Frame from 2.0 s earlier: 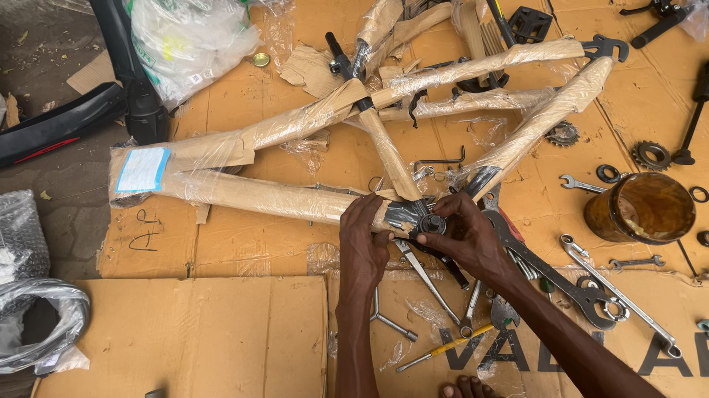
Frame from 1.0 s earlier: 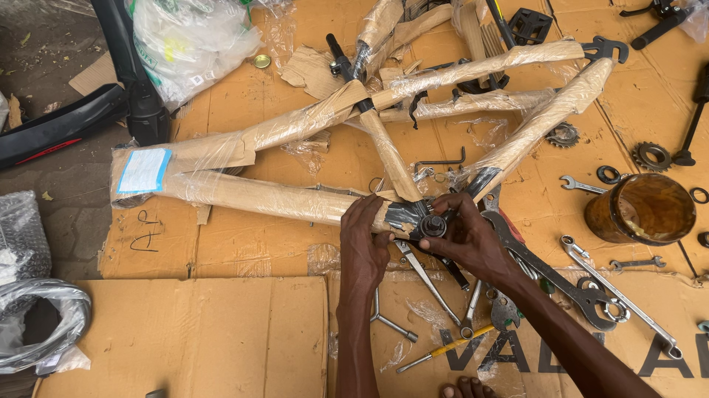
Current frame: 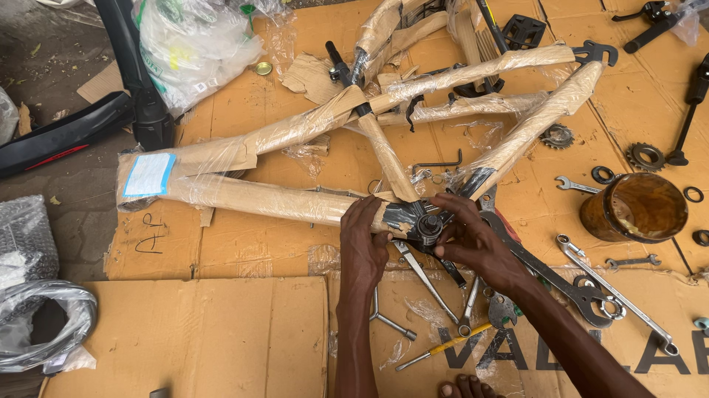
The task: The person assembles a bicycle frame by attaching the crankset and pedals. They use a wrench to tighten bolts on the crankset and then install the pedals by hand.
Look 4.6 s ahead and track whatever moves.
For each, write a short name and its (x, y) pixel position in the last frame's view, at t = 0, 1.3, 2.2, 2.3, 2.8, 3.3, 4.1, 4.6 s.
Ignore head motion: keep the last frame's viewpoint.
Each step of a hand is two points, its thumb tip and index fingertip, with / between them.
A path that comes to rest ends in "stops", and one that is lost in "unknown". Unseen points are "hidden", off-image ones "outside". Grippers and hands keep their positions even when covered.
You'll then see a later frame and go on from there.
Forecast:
silver tongue-and-groove pliers: (417, 270) (409, 259) (374, 252) (399, 206) (428, 225) (429, 220) (463, 227) (457, 254)
left hand: (386, 235)/(380, 200) (356, 216)/(355, 209) (296, 221)/(343, 203) (300, 231)/(373, 211) (419, 227)/(424, 223) (423, 216)/(425, 212) (421, 205)/(429, 206) (393, 254)/(380, 186)
right hand: (436, 255)/(431, 205) (438, 302)/(427, 269) (454, 287)/(436, 275) (465, 238)/(447, 228) (478, 256)/(464, 245) (460, 257)/(445, 246) (470, 268)/(453, 281) (495, 286)/(471, 285)

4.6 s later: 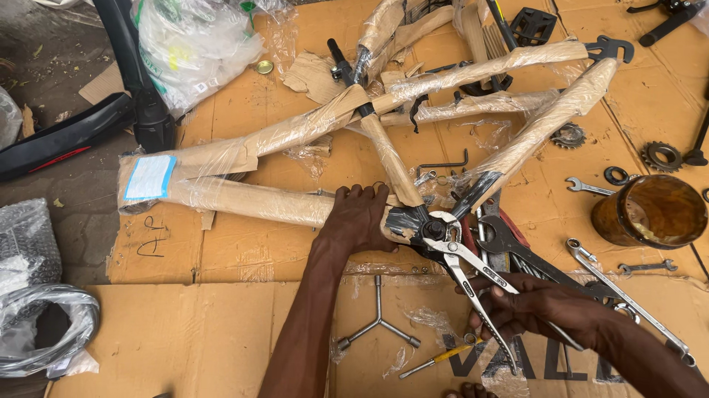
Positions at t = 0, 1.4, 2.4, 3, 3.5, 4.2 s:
silver tongue-and-groove pliers: (460, 260) (421, 255) (423, 246) (431, 250) (429, 248) (450, 304)
left hand: (394, 259)/(381, 189) (395, 248)/(381, 197) (394, 244)/(373, 199) (402, 248)/(379, 196) stops
right hand: (498, 295)/(473, 292) (387, 292)/(394, 322) (395, 304)/(416, 322) (419, 298)/(435, 327) (405, 309)/(430, 326) (449, 345)/(445, 345)

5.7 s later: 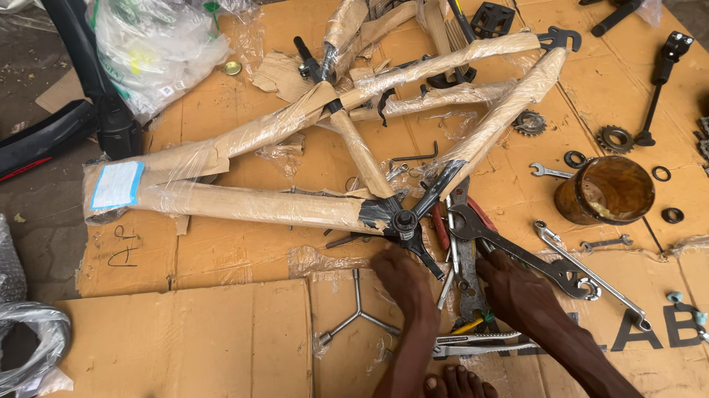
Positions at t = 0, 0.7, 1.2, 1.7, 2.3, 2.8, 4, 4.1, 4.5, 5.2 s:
large black double open-ended wrench: (518, 252) (529, 254) (501, 236) (513, 243) (578, 210) (529, 177) (579, 44) (555, 62) (587, 31) (491, 133)
dark steel punch rod: hidden hidden (403, 173) (416, 160) (419, 153) (426, 148) (422, 142) (423, 140) (422, 144) (427, 148)
left hand: (389, 244)/(400, 250) (445, 237)/(416, 252) (411, 174)/(422, 173) (424, 157)/(431, 162) (423, 162)/(434, 165) (433, 165)/(440, 177) stops
right hand: (485, 278)/(480, 265) (572, 277)/(586, 287) (484, 241)/(489, 223) (510, 248)/(518, 248) (571, 222)/(555, 200) (516, 189)/(512, 160) (480, 113)/(488, 110) (464, 148)/(472, 145) (519, 47)/(525, 63) (493, 140)/(506, 140)

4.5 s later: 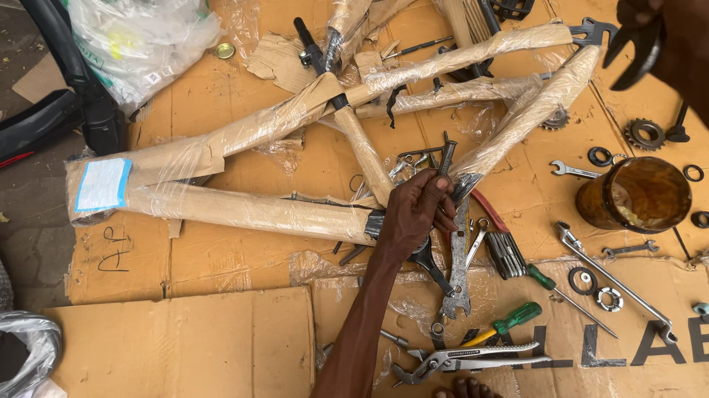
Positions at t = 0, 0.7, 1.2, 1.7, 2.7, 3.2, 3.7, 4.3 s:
large black double open-ended wrench: (642, 33) (514, 145) (516, 148) (530, 150) (556, 282) (549, 327) stops
dark steel punch rod: (442, 172) (447, 176) (453, 179) (449, 176) (312, 181) (288, 277) (306, 265) (306, 265)
left hand: (442, 176)/(451, 194) (444, 179)/(454, 196) (445, 182)/(455, 199) (448, 183)/(457, 199) (313, 179)/(333, 183) (312, 248)/(302, 252) (332, 205)/(326, 212) (368, 240)/(386, 258)
right hand: (554, 48)/(558, 65) (515, 150)/(528, 150) (508, 162)/(519, 161) (513, 167)/(521, 166) (533, 283)/(545, 286) (442, 302)/(452, 296) (423, 282)/(443, 296) (498, 377)/(480, 347)

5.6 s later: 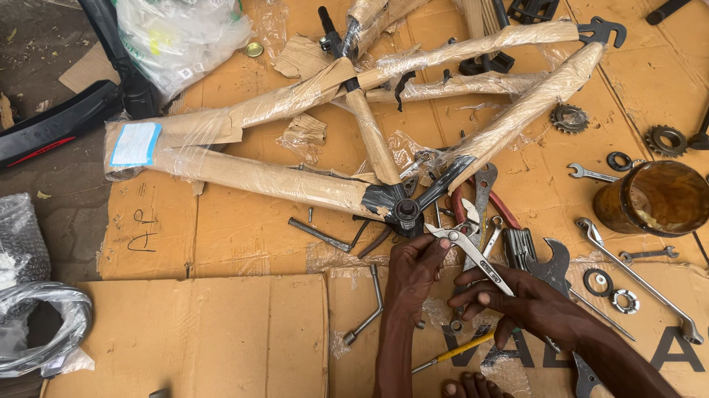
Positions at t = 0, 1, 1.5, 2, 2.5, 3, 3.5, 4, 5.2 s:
black bottom bracket cup: (407, 209) (407, 209) (407, 209) (402, 188) (404, 203) stops
silver tongue-and-groove pliers: (468, 245) (444, 246) (431, 242) (433, 244) (427, 255) (410, 259) (459, 313) stops
black lock ring: (597, 282) (597, 282) (597, 282) (597, 282) (597, 282) (597, 282) (597, 282) (596, 272) (405, 209)
left hand: (448, 239)/(451, 252) (421, 229)/(437, 236) (393, 225)/(412, 232) (371, 211)/(346, 173) (359, 207)/(343, 175) (370, 222)/(343, 176) (370, 217)/(344, 173) (365, 223)/(345, 169) (366, 229)/(345, 174)
right hand: (473, 288)/(459, 279) (465, 263)/(437, 268) (446, 273)/(448, 320) (442, 281)/(451, 312) (424, 293)/(426, 322) (401, 310)/(387, 305) (567, 289)/(567, 269) (590, 281)/(600, 258) (403, 229)/(411, 194)

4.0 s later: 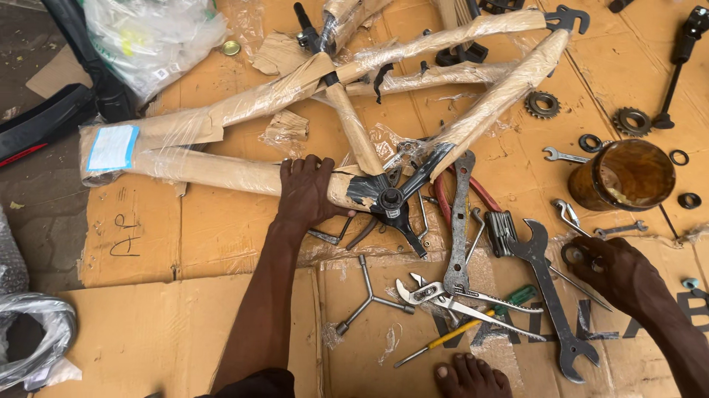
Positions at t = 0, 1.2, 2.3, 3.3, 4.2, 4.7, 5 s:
black lock ring: (575, 255) (393, 202) stops
right hand: (570, 264)/(578, 242) (391, 222)/(397, 187) (378, 220)/(408, 202) (379, 222)/(393, 188) (388, 223)/(392, 189) (389, 223)/(393, 187) (376, 220)/(405, 193)

